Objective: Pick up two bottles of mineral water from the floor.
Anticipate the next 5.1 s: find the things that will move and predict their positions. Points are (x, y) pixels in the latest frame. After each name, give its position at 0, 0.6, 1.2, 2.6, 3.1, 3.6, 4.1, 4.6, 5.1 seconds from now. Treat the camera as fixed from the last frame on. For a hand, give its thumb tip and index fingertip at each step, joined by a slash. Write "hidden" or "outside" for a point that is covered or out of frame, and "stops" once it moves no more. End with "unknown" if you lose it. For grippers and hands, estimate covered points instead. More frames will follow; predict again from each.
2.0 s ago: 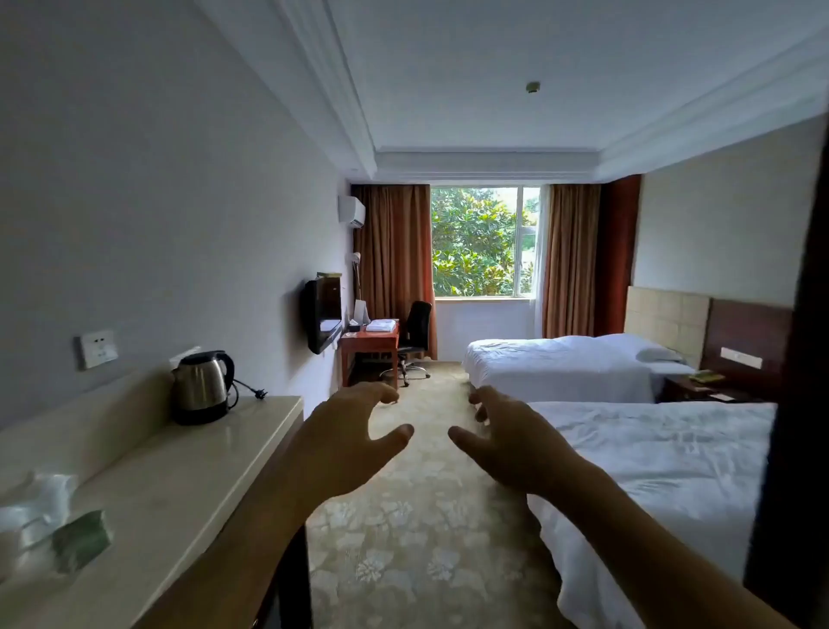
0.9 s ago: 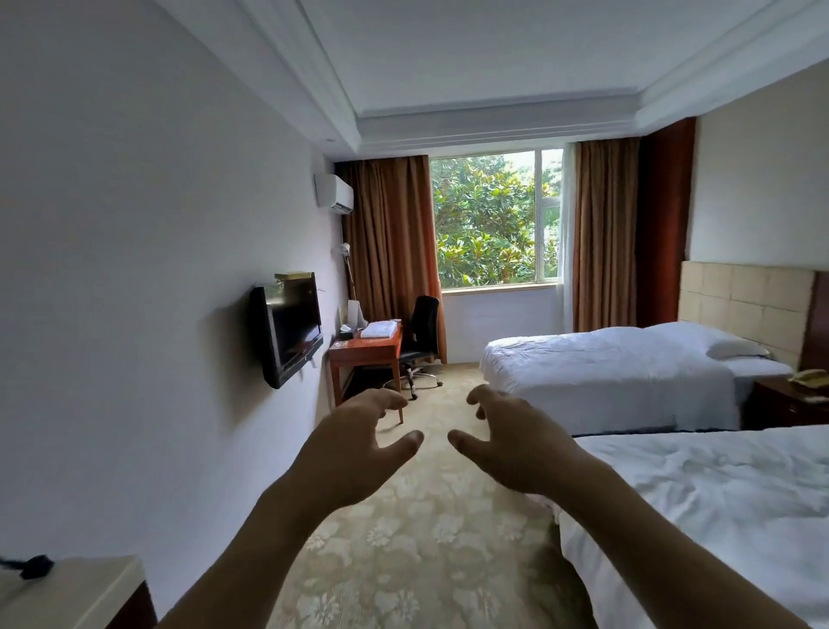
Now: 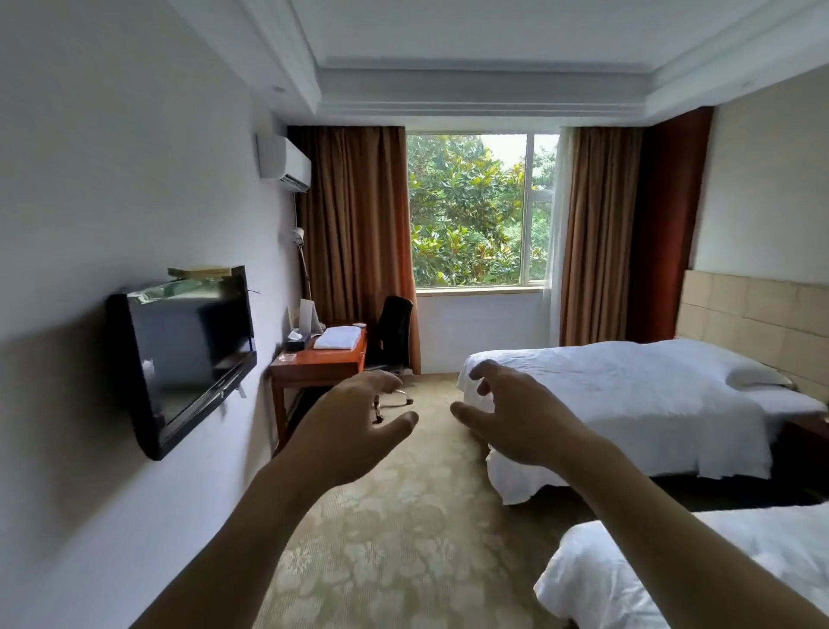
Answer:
left hand: (420, 412)/(406, 377) (442, 315)/(435, 302) (420, 291)/(416, 282) (315, 284)/(304, 279) (341, 301)/(331, 296) (381, 319)/(379, 317) (377, 353)/(381, 351) (367, 471)/(369, 486) outside
right hand: (450, 405)/(466, 374) (453, 313)/(460, 304) (429, 291)/(436, 286) (315, 281)/(304, 277) (327, 297)/(314, 296) (363, 317)/(350, 316) (354, 352)/(338, 355) (326, 454)/(295, 466) unknown

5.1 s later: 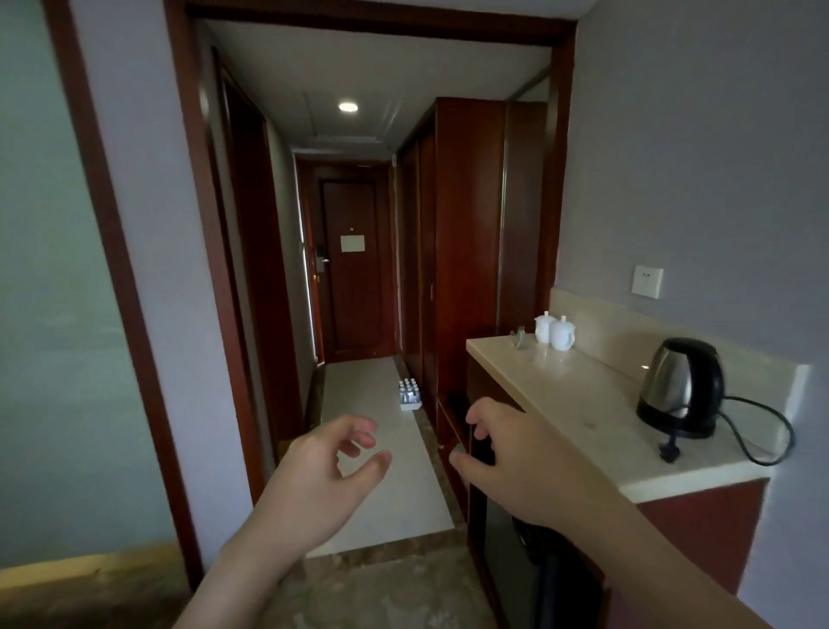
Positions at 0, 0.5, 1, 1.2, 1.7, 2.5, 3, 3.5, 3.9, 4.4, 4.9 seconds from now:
left hand: (390, 454)/(384, 429) (350, 330)/(345, 318) (335, 290)/(333, 283) (343, 283)/(342, 277) (365, 268)/(364, 264) (363, 267)/(362, 265) (376, 270)/(375, 268) (382, 276)/(382, 274) (390, 297)/(390, 296) (398, 355)/(399, 356) (402, 397)/(402, 395)
right hand: (446, 447)/(459, 419) (369, 325)/(376, 313) (348, 288)/(355, 282) (355, 281)/(363, 276) (375, 269)/(381, 262) (370, 270)/(373, 267) (379, 274)/(382, 273) (386, 281)/(389, 281) (395, 301)/(398, 302) (404, 357)/(407, 357) (404, 393)/(411, 391)

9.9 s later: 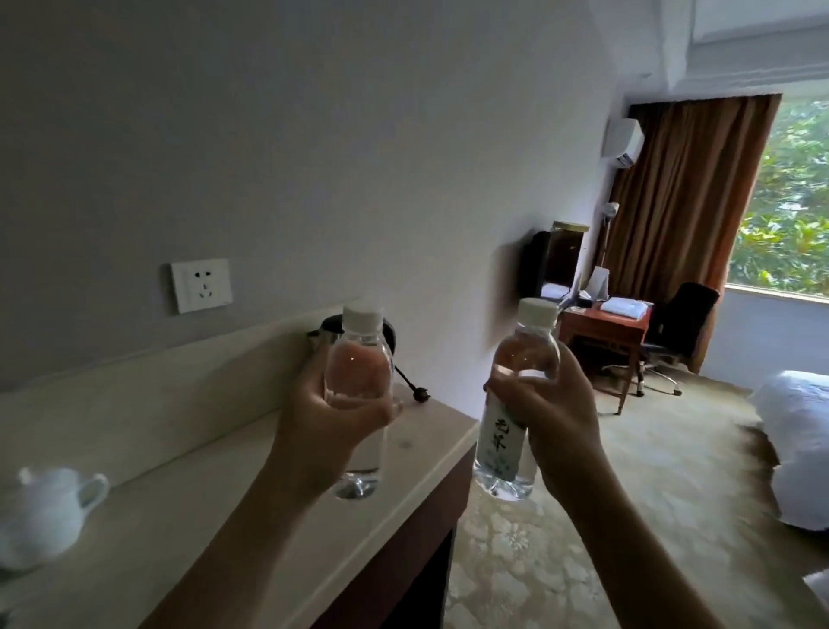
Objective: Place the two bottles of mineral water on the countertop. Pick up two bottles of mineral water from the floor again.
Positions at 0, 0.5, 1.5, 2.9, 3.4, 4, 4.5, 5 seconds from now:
clear water bottle with white cap: (358, 402) (240, 429) (233, 461) (196, 409) (221, 396) hidden hidden hidden
clear water bottle with white cap: (519, 401) (332, 398) (287, 429) (232, 395) (248, 383) hidden hidden hidden
left hand: (400, 408)/(381, 368) (277, 428)/(244, 407) (269, 485)/(231, 464) (233, 431)/(196, 432) (213, 413)/(188, 411) unknown
right hand: (492, 383)/(504, 351) (312, 400)/(320, 373) (283, 474)/(291, 439) (237, 433)/(241, 418) (244, 390)/(256, 359) unknown

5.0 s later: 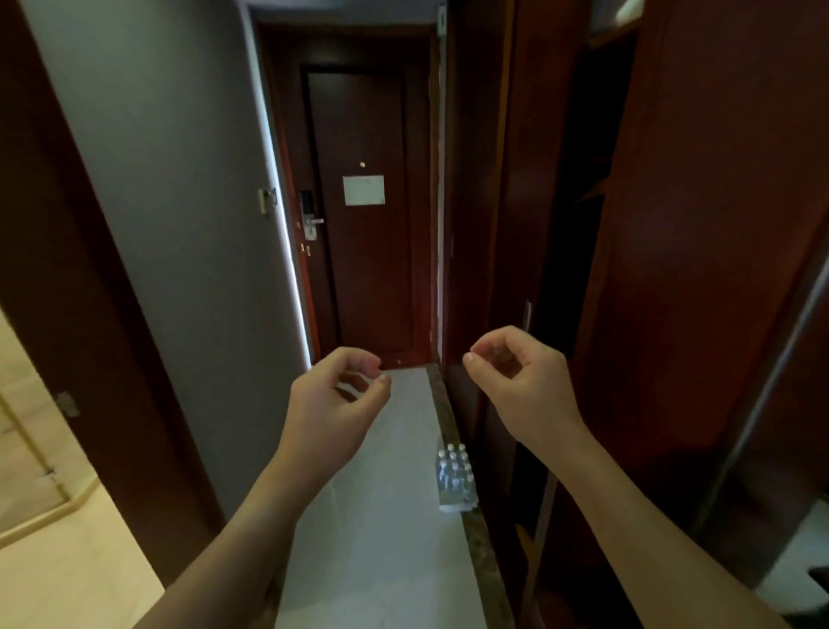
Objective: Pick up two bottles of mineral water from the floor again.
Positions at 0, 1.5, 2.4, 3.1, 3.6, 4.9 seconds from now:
clear water bottle with white cap: hidden (443, 472) (443, 472) (441, 474) (441, 401) (446, 193)
clear water bottle with white cap: hidden (454, 473) (454, 473) (453, 474) (454, 395) (459, 190)
left hand: (380, 379)/(379, 372) (427, 314)/(429, 308) (443, 464)/(442, 457) (446, 476)/(443, 468) (445, 405)/(443, 399) (452, 191)/(448, 179)
right hand: (467, 356)/(471, 361) (446, 318)/(446, 315) (446, 463)/(458, 459) (448, 472)/(457, 469) (447, 400)/(453, 389) (453, 184)/(463, 172)

